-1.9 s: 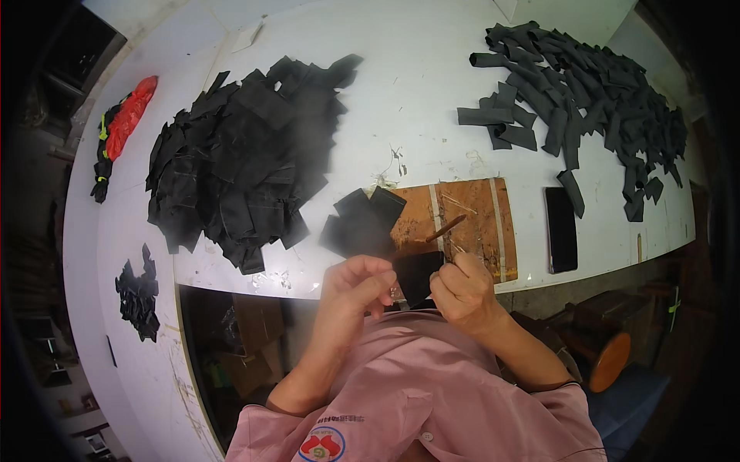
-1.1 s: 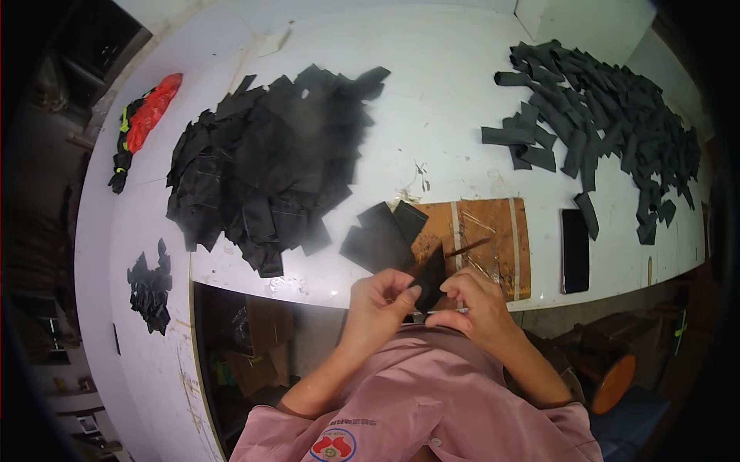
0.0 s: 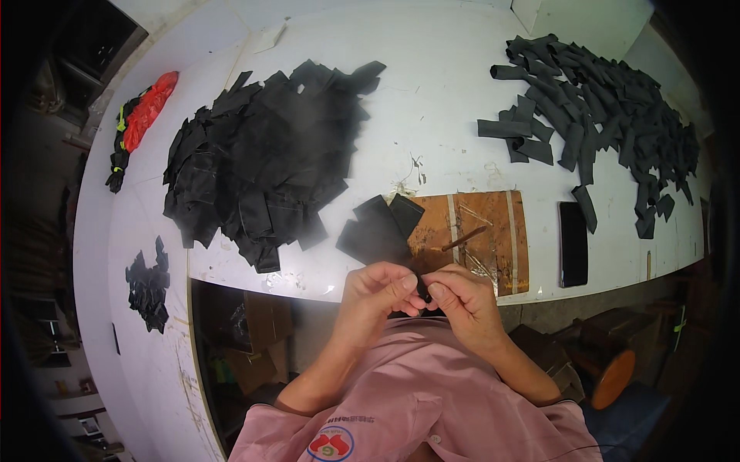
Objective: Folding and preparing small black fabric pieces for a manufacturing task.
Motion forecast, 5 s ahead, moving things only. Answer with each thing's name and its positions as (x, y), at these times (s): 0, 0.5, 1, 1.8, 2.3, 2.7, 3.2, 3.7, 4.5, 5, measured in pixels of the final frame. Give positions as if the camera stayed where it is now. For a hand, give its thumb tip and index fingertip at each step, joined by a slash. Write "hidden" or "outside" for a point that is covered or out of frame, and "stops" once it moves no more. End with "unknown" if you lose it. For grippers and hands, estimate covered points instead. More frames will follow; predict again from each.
black fabric sleeve: (423, 289) (424, 293) (420, 293) (420, 292) (415, 284) (416, 281) (427, 280) (432, 270) (427, 290) (430, 270)
left hand: (410, 280)/(414, 278) (413, 286)/(415, 283) (409, 288)/(412, 284) (413, 291)/(409, 284) (403, 289)/(404, 285) (412, 286)/(411, 284) (414, 291)/(413, 285) (414, 289)/(414, 285) (418, 291)/(415, 288) (424, 274)/(421, 273)
right hand: (435, 289)/(428, 282) (433, 293)/(430, 285) (431, 295)/(428, 286) (437, 300)/(426, 283) (434, 298)/(424, 284) (415, 302)/(418, 276) (430, 287)/(441, 285) (431, 296)/(441, 293) (437, 283)/(435, 276) (440, 279)/(441, 270)

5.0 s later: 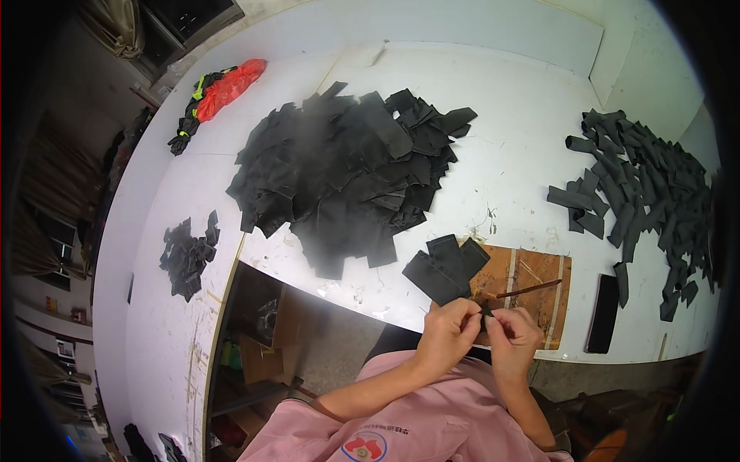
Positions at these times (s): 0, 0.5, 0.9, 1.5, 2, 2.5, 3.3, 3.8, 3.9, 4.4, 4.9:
black fabric sleeve: (486, 312) (489, 311) (495, 308) (520, 307) (502, 389) (512, 295) (510, 296) (523, 295) (512, 283) (534, 286) (529, 288)
left hand: (480, 315)/(478, 313) (480, 319)/(481, 306) (488, 318)/(488, 306) (516, 318)/(513, 312) (525, 361)/(561, 299) (503, 283)/(525, 262) (509, 276)/(534, 249) (520, 291)/(533, 272) (515, 287)/(520, 278) (550, 305)/(553, 298) (546, 298)/(545, 291)
right hand: (492, 322)/(495, 314) (494, 321)/(495, 318) (507, 310)/(504, 322) (531, 316)/(530, 326) (570, 358)/(575, 351) (536, 279)/(534, 293) (536, 266)/(533, 281) (534, 280)/(528, 281) (524, 306)/(538, 284) (520, 302)/(522, 300) (518, 305)/(519, 292)

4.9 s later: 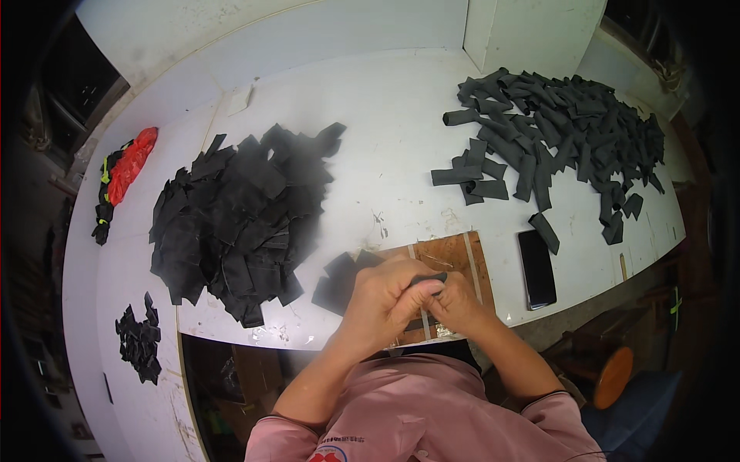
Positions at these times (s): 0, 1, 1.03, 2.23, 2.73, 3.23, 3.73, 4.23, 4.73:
black fabric sleeve: (428, 278) (443, 174) stops
black fabric sleeve: (343, 273) (330, 244) (327, 240) (360, 297) (394, 304) (369, 288) (404, 306) (400, 307) (394, 292)
left hand: (433, 289)/(433, 281) (314, 248)/(311, 246) (307, 249)/(306, 247) (379, 330)/(375, 335) (375, 325)/(371, 320) (374, 319)/(369, 306) (398, 322)/(390, 312) (397, 325)/(397, 316) (389, 324)/(386, 309)
right hand: (423, 298)/(419, 286) (399, 327)/(400, 322) (387, 333)/(389, 324) (387, 344)/(395, 325) (387, 330)/(392, 320) (398, 318)/(397, 314) (404, 325)/(403, 319) (407, 320)/(407, 313) (408, 325)/(409, 324)

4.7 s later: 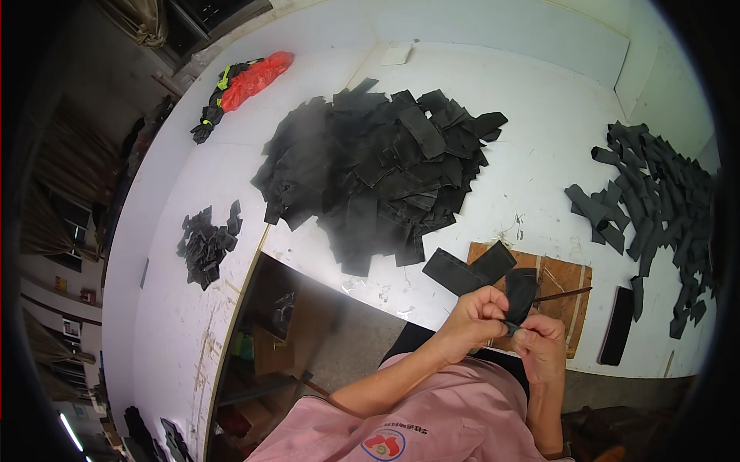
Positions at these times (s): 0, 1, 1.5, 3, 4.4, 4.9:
black fabric sleeve: (519, 296) (561, 324) (546, 312) (561, 293) hidden hidden
black fabric sleeve: (452, 274) (452, 274) (452, 274) (452, 274) (472, 276) (461, 350)
left hand: (504, 324)/(508, 309) (554, 307)/(565, 294) (545, 298)/(558, 277) (574, 312)/(573, 300) (455, 271)/(451, 274) (475, 335)/(483, 323)
right hand: (519, 331)/(519, 331) (579, 307)/(580, 314) (557, 287)/(552, 302) (539, 307)/(540, 294) (486, 340)/(487, 329) (483, 353)/(486, 344)

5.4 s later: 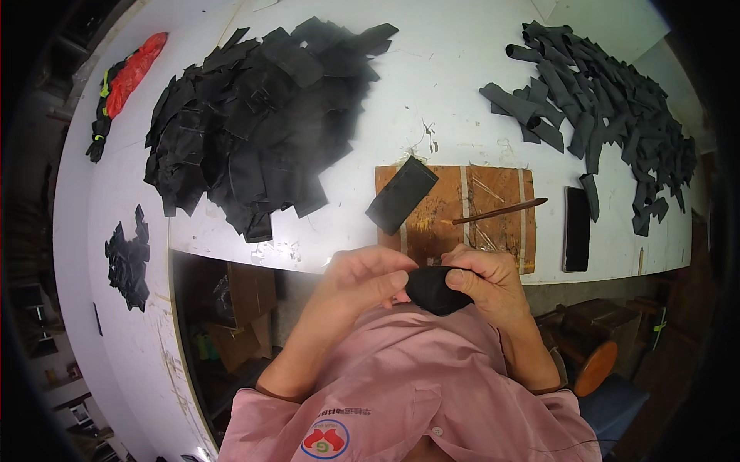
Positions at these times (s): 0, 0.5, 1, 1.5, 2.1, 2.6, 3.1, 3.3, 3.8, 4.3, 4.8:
black fabric sleeve: (437, 290) (439, 292) (433, 294) (429, 266) (444, 250) (448, 323) (551, 274) (505, 207) (493, 219) (498, 207) (511, 222)
left hand: (396, 268)/(411, 266) (404, 282)/(404, 277) (402, 278)/(403, 281) (421, 280)/(416, 280) (419, 272)/(425, 249) (435, 330)/(478, 281) (504, 218)/(545, 194) (462, 183)/(495, 165) (466, 209)/(471, 182) (479, 209)/(481, 193) (519, 230)/(512, 215)
right hand: (446, 277)/(445, 279) (436, 286)/(440, 278) (435, 294)/(436, 287) (431, 289)/(443, 260) (441, 272)/(443, 273) (463, 279)/(461, 286) (549, 212)/(543, 231) (510, 190)/(505, 213) (482, 200)/(482, 214) (476, 226)/(490, 213) (469, 227)/(475, 184)

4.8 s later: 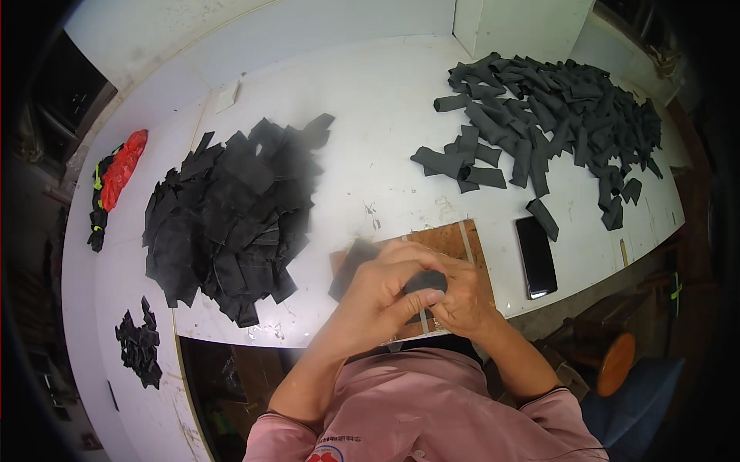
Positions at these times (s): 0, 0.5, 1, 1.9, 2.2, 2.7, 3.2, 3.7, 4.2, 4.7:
black fabric sleeve: (425, 283) (394, 277) (474, 201) hidden hidden hidden hidden hidden hidden hidden
black fabric sleeve: (353, 266) (353, 266) (361, 256) (380, 315) (390, 311) (393, 321) (375, 308) (370, 289) (374, 293) (383, 308)
left hand: (434, 288)/(429, 276) (359, 271)/(377, 264) (368, 251)/(363, 239) (359, 327)/(358, 321) (359, 324)/(360, 317) (367, 324)/(372, 324) (387, 332)/(384, 331) (365, 310)/(355, 300) (376, 334)/(361, 304) (373, 307)/(370, 296)
right hand: (405, 291)/(402, 255) (401, 295)/(418, 283) (437, 223)/(438, 239) (382, 323)/(379, 318) (391, 319)/(393, 312) (415, 332)/(407, 319) (398, 331)/(396, 318) (393, 315)/(389, 305) (403, 310)/(400, 303) (395, 307)/(392, 299)

